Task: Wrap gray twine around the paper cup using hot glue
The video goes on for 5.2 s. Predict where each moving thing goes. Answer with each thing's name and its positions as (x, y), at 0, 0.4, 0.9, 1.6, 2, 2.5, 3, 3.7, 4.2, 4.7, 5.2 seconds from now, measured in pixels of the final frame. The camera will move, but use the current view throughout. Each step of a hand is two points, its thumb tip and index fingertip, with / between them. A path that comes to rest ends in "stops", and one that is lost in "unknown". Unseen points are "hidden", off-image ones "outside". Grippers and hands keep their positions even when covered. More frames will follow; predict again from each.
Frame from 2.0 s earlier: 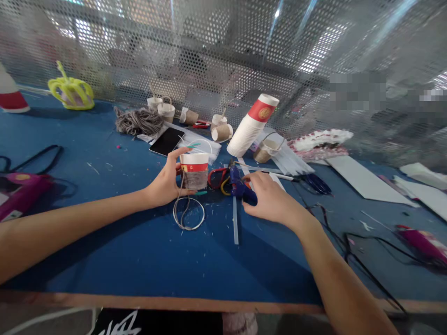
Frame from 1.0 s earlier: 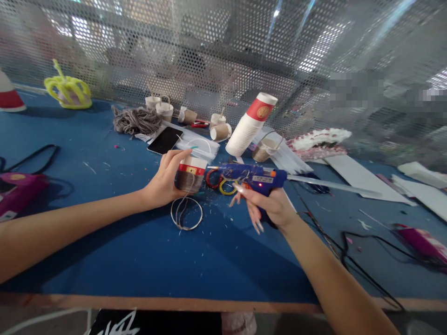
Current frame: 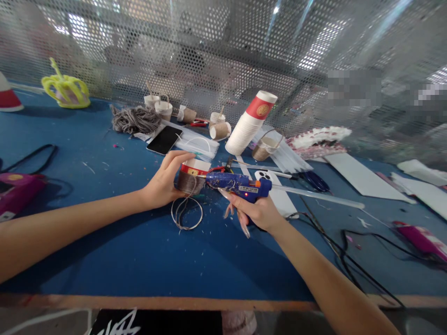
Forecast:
blue hot glue gun: (242, 186) (242, 186) (245, 184) (251, 183) (253, 182) (254, 181) (255, 180) (247, 179) (230, 183) (229, 176) (229, 176)
left hand: (195, 189)/(196, 157) (195, 189)/(198, 153) (195, 186)/(196, 153) (194, 188)/(189, 151) (195, 187)/(187, 151) (195, 186)/(186, 150) (194, 187)/(183, 148) (194, 191)/(183, 147) (193, 184)/(188, 145) (190, 178)/(198, 151) (196, 184)/(203, 156)
right hand: (223, 193)/(237, 214) (222, 193)/(237, 214) (225, 192)/(234, 208) (227, 190)/(245, 215) (229, 189)/(245, 212) (230, 188)/(248, 212) (231, 187)/(246, 210) (228, 187)/(239, 198) (237, 193)/(240, 170) (211, 194)/(216, 194) (208, 209)/(209, 199)

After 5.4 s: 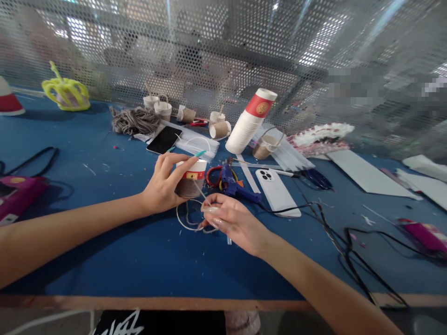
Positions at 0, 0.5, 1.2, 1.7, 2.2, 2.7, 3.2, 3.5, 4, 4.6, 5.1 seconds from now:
red and white paper cup wrapped in twine: (192, 179) (195, 180) (197, 181) (195, 181) (196, 181) (197, 182) (197, 185) (197, 187) (198, 189) (195, 179) (193, 178)
gray twine strand: (194, 213) (211, 198) (214, 202) (215, 203) (216, 204) (216, 205) (215, 206) (216, 206) (214, 209) (212, 203) (209, 204)
left hand: (198, 188)/(199, 155) (198, 195)/(197, 153) (200, 199)/(193, 167) (198, 198)/(190, 173) (195, 198)/(189, 176) (193, 202)/(186, 174) (191, 207)/(187, 171) (187, 208)/(189, 171) (189, 210)/(191, 173) (190, 205)/(180, 155) (192, 206)/(181, 154)
right hand: (209, 209)/(208, 206) (237, 180)/(245, 206) (229, 180)/(237, 199) (225, 183)/(234, 199) (224, 184)/(234, 201) (221, 183)/(231, 203) (219, 185)/(228, 205) (219, 185)/(228, 204) (214, 188)/(224, 205) (229, 184)/(233, 175) (214, 211)/(215, 207)

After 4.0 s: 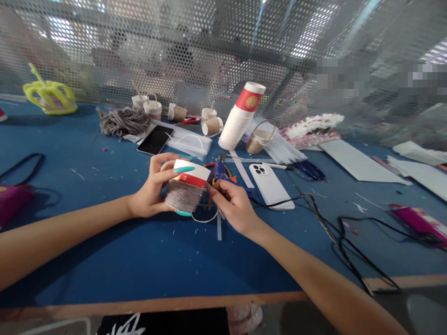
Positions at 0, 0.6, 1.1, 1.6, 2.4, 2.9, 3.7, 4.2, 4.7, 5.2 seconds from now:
red and white paper cup wrapped in twine: (186, 187) (183, 177) (181, 176) (181, 176) (180, 176) (178, 174) (183, 177) stops
gray twine strand: (205, 207) (202, 201) stops
left hand: (179, 209)/(177, 171) (181, 204)/(166, 153) (183, 205)/(168, 152) (179, 204)/(168, 153) (177, 199)/(168, 153) (174, 194)/(168, 151) (186, 206)/(166, 149) (186, 208)/(166, 152) (188, 203)/(169, 153) (189, 199)/(174, 156)
right hand: (205, 185)/(216, 201) (220, 180)/(224, 171) (206, 208)/(205, 204) (213, 206)/(213, 204) (217, 209)/(213, 208) (224, 209)/(218, 207) (213, 209)/(210, 205) (221, 207)/(211, 203) (216, 206)/(211, 193) (217, 201)/(210, 193)

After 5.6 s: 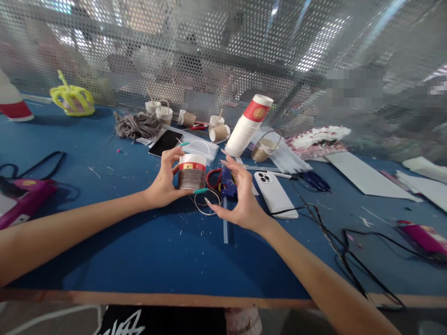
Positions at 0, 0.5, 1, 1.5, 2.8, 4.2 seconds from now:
red and white paper cup wrapped in twine: (192, 172) (205, 171) (205, 179) (201, 174) stops
left hand: (196, 193)/(182, 151) (201, 197)/(192, 148) (198, 194)/(198, 156) (196, 187)/(199, 151) (197, 190)/(199, 155) (196, 195)/(193, 161)
right hand: (210, 202)/(225, 165) (213, 190)/(217, 155) (208, 198)/(220, 158) (213, 206)/(212, 184) (234, 192)/(228, 186) (236, 199)/(228, 192)

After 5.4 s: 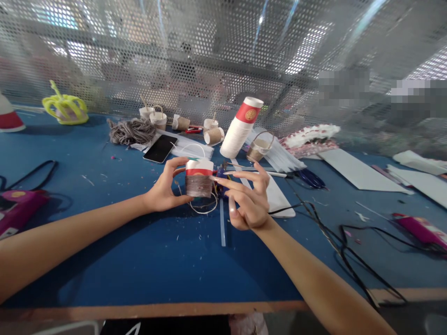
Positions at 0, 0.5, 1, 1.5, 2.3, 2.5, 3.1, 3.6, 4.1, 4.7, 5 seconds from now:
red and white paper cup wrapped in twine: (199, 179) (199, 180) (198, 179) (198, 179) (197, 179) (196, 175) (198, 178) (193, 173) stops
blue hot glue gun: (223, 180) (223, 180) (223, 180) (223, 180) (223, 180) (223, 180) (223, 180) (223, 180) (224, 184) (256, 165) (245, 176)
gray twine strand: (203, 204) (203, 205) (203, 205) (203, 205) (203, 205) (202, 202) (195, 206) (193, 204) stops
left hand: (193, 198)/(186, 162) (194, 196)/(191, 155) (193, 193)/(193, 157) (193, 192)/(194, 157) (190, 188)/(196, 159) (190, 190)/(188, 154) (192, 196)/(193, 157) (193, 190)/(185, 155) (195, 190)/(186, 154) (184, 183)/(187, 150) (182, 185)/(191, 152)
right hand: (230, 204)/(226, 205) (227, 196)/(224, 191) (225, 199)/(220, 196) (223, 205)/(216, 199) (217, 204)/(208, 195) (215, 196)/(226, 167) (205, 199)/(216, 163) (223, 189)/(231, 152) (239, 201)/(235, 190) (239, 174)/(248, 178) (231, 185)/(236, 191)

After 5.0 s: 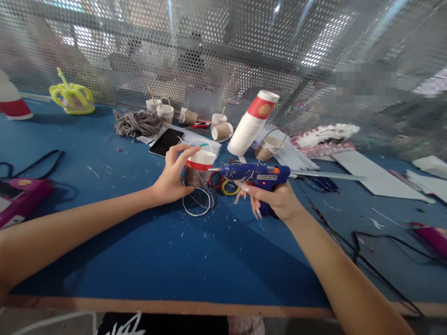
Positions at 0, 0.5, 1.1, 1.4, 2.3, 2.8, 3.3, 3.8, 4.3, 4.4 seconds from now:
blue hot glue gun: (260, 176) (253, 182) (251, 183) (251, 184) (259, 181) (264, 180) (266, 178) stops
left hand: (189, 181)/(201, 148) (190, 183)/(205, 153) (193, 183)/(205, 154) (193, 183)/(205, 156) (196, 182)/(197, 150) (195, 182)/(195, 150) (199, 182)/(192, 149) (204, 185)/(191, 150) stops
right hand: (243, 185)/(247, 191) (230, 191)/(237, 193) (232, 191)/(239, 195) (232, 192)/(240, 196) (236, 189)/(248, 196) (239, 187)/(248, 195) (241, 186)/(252, 194) (242, 186)/(254, 196) (242, 186)/(253, 193) (241, 183)/(250, 190)

